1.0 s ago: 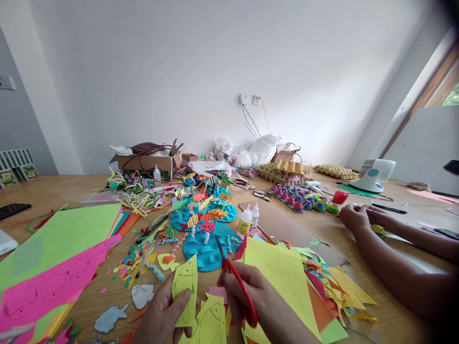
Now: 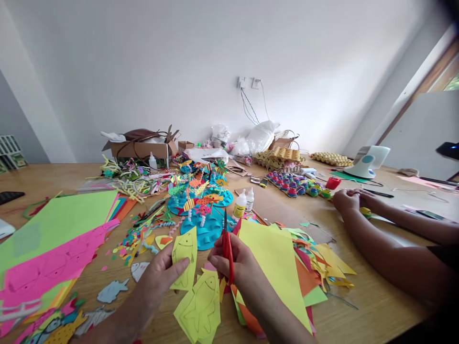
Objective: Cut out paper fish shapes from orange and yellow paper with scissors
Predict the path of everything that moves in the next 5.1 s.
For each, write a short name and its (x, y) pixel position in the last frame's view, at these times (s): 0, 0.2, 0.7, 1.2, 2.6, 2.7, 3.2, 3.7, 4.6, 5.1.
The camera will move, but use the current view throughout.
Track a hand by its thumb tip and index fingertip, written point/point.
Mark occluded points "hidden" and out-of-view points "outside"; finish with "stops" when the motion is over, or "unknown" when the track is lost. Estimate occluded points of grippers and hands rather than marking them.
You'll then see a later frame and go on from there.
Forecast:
red-handled scissors: (227, 246) (219, 248) (220, 256) (221, 258) (219, 296) (219, 296) (221, 295) (221, 299) (223, 307) (223, 310)
yellow paper piece with fish outline: (184, 257) (190, 254) (194, 257) (186, 252) (188, 239) (188, 239) (189, 239) (189, 240) (192, 241) (193, 243)
left hand: (193, 256)/(195, 241) (198, 251)/(199, 234) (204, 266)/(200, 272) (200, 263)/(198, 269) (207, 248)/(208, 260) (207, 248)/(209, 260) (208, 249)/(210, 259) (207, 253)/(209, 263) (204, 261)/(205, 271) (206, 265)/(209, 275)
right hand: (208, 257)/(216, 249) (199, 261)/(210, 253) (203, 270)/(211, 259) (203, 267)/(210, 262) (206, 286)/(211, 315) (206, 286)/(211, 314) (208, 284)/(213, 313) (207, 291)/(215, 320) (210, 297)/(222, 325) (209, 299)/(220, 328)

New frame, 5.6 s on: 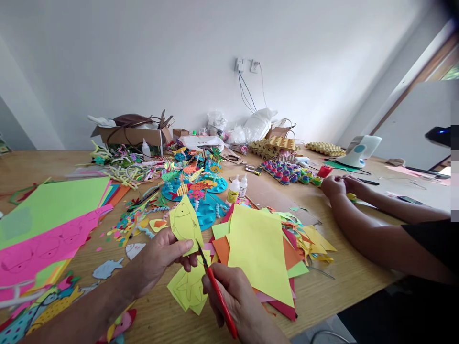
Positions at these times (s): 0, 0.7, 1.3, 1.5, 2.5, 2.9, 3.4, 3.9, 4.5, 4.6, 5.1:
yellow paper piece with fish outline: (186, 225) (186, 226) (188, 229) (188, 230) (192, 234) (191, 235) (192, 236) (193, 239) (192, 241) (192, 242) (200, 249)
left hand: (198, 244)/(200, 253) (197, 241)/(194, 248) (198, 242)/(191, 251) (198, 237)/(190, 245) (203, 238)/(198, 254) (203, 239)/(199, 254) (202, 239)/(199, 254) (204, 240)/(196, 255) (198, 235)/(194, 248) (195, 230)/(192, 237) (199, 240)/(190, 243)
right hand: (199, 275)/(213, 300) (198, 276)/(213, 303) (199, 277)/(215, 302) (198, 278)/(215, 302) (202, 271)/(202, 297) (202, 269)/(204, 296) (201, 270)/(204, 298) (200, 271)/(204, 299) (199, 275)/(209, 301) (199, 276)/(210, 302) (208, 269)/(204, 296)

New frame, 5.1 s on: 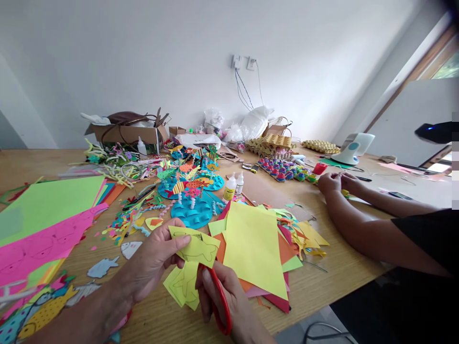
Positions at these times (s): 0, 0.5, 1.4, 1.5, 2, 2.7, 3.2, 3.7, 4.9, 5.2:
red-handled scissors: (213, 276) (214, 273) (213, 273) (212, 274) (214, 277) (212, 280) (213, 282) (213, 282) (215, 284) (216, 286)
yellow paper piece with fish outline: (195, 246) (198, 248) (197, 249) (196, 250) (200, 251) (200, 253) (202, 253) (205, 252) (201, 261) (199, 265)
left hand: (194, 236)/(186, 240) (194, 239)/(194, 245) (201, 242)/(195, 249) (203, 242)/(197, 248) (204, 243)/(201, 252) (205, 241)/(200, 254) (209, 241)/(208, 252) (209, 241)/(210, 251) (206, 249)/(199, 263) (204, 254)/(194, 266)
right hand: (203, 265)/(199, 291) (204, 264)/(197, 290) (203, 267)/(194, 293) (203, 267)/(193, 293) (204, 270)/(190, 297) (204, 271)/(188, 297) (206, 273)/(191, 300) (208, 272)/(193, 298) (205, 277)/(199, 306) (208, 282)/(207, 312)

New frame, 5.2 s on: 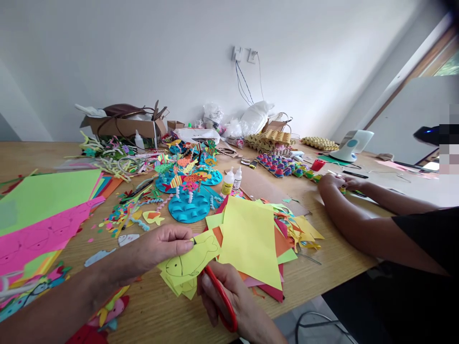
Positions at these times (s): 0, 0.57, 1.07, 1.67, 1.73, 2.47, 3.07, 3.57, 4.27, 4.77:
red-handled scissors: (212, 276) (218, 268) (208, 268) (209, 270) (210, 270) (212, 271) (218, 274) stops
yellow paper piece with fish outline: (195, 255) (197, 243) (191, 241) (192, 243) (192, 243) (192, 245) stops
left hand: (200, 244)/(190, 256) (193, 226)/(194, 236) (197, 230)/(195, 239) (199, 231)/(199, 238) (199, 232)/(200, 238) (200, 234)/(197, 243) (201, 239)/(201, 250) (204, 241)/(202, 249) (206, 242)/(204, 248) (203, 244)/(201, 252)
right hand: (203, 272)/(202, 300) (207, 260)/(207, 287) (197, 259)/(191, 284) (198, 260)/(193, 284) (199, 260)/(193, 285) (202, 263)/(201, 292) (207, 265)/(208, 294) (205, 267)/(212, 295) (204, 269)/(212, 295) (202, 275)/(219, 296)

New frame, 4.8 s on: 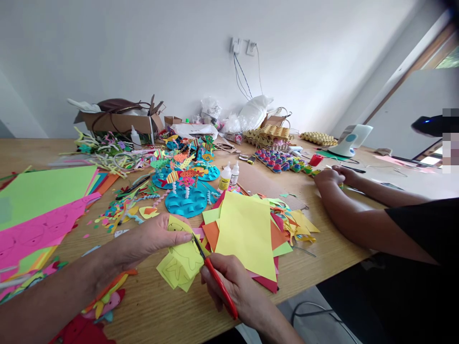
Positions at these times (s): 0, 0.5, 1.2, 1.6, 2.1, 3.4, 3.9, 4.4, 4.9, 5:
red-handled scissors: (212, 269) (212, 268) (209, 269) (209, 270) (207, 270) (207, 267) (207, 266) (205, 263) (203, 265) (201, 264)
left hand: (197, 238)/(195, 245) (194, 226)/(197, 232) (198, 235)/(196, 235) (197, 237)/(195, 238) (193, 234)/(195, 237) (198, 232)/(201, 232) (200, 233)/(202, 234) (199, 231)/(204, 232) (192, 231)/(196, 236) (191, 230)/(196, 232)
right hand: (196, 267)/(213, 288) (199, 264)/(206, 286) (196, 262)/(203, 289) (195, 266)/(206, 289) (193, 267)/(206, 289) (195, 261)/(202, 287) (199, 258)/(195, 283) (194, 258)/(198, 284) (190, 260)/(195, 284) (189, 258)/(194, 284)

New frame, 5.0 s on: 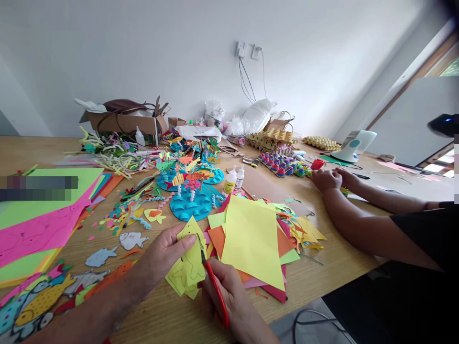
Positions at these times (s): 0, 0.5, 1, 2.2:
yellow paper piece with fish outline: (192, 250) (189, 253) (187, 255) (188, 266)
left hand: (201, 237)/(205, 238) (201, 239)/(205, 239) (200, 237)/(205, 236) (203, 245)/(211, 246)

